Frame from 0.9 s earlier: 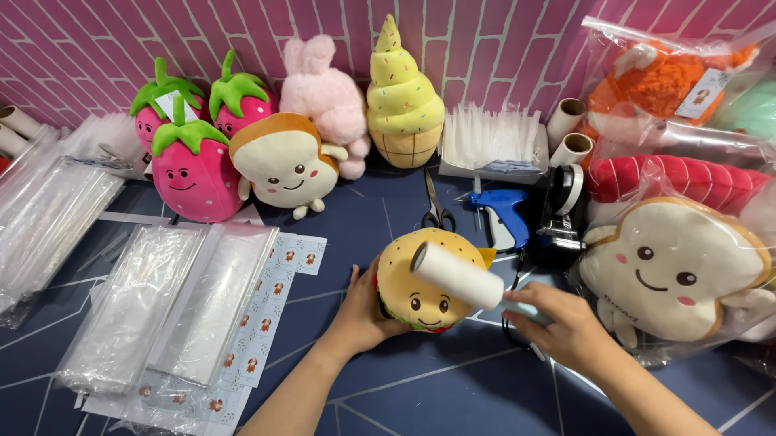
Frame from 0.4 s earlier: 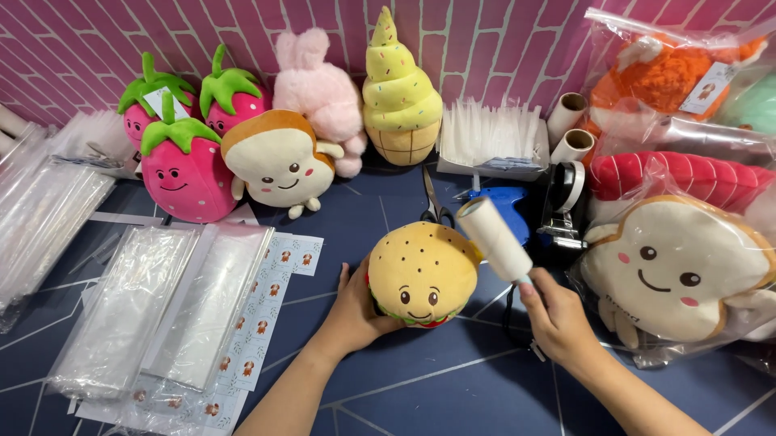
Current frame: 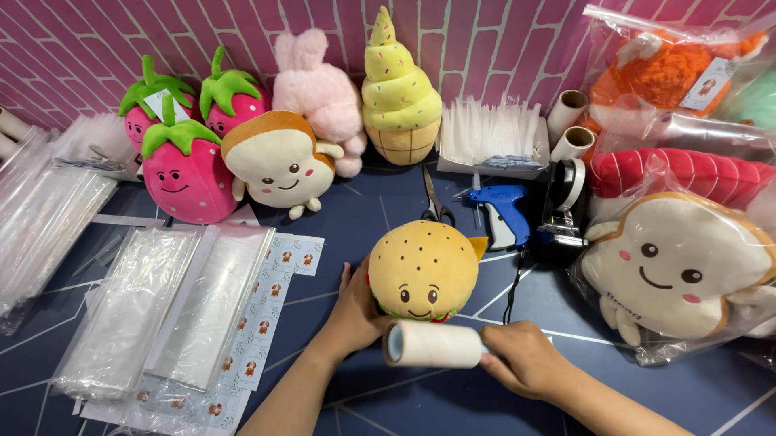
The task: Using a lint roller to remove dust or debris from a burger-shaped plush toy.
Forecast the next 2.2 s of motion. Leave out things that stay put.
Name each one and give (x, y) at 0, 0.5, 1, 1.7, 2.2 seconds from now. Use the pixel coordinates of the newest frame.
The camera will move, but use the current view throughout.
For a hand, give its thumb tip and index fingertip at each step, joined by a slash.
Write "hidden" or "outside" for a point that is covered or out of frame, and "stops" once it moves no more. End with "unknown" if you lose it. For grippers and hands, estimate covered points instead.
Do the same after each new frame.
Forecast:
burger plush toy: (422, 271) (420, 266) (406, 260) (411, 261) (414, 269)
lint roller with light blue handle: (443, 346) (436, 334) (459, 273) (413, 344) (473, 263)
left hand: (412, 315)/(387, 248) (401, 308)/(383, 249) (407, 304)/(360, 240) (405, 307)/(361, 237) (412, 316)/(381, 243)
right hand: (479, 357)/(493, 355) (470, 350)/(490, 352) (493, 318)/(490, 296) (464, 358)/(451, 348) (502, 305)/(500, 284)

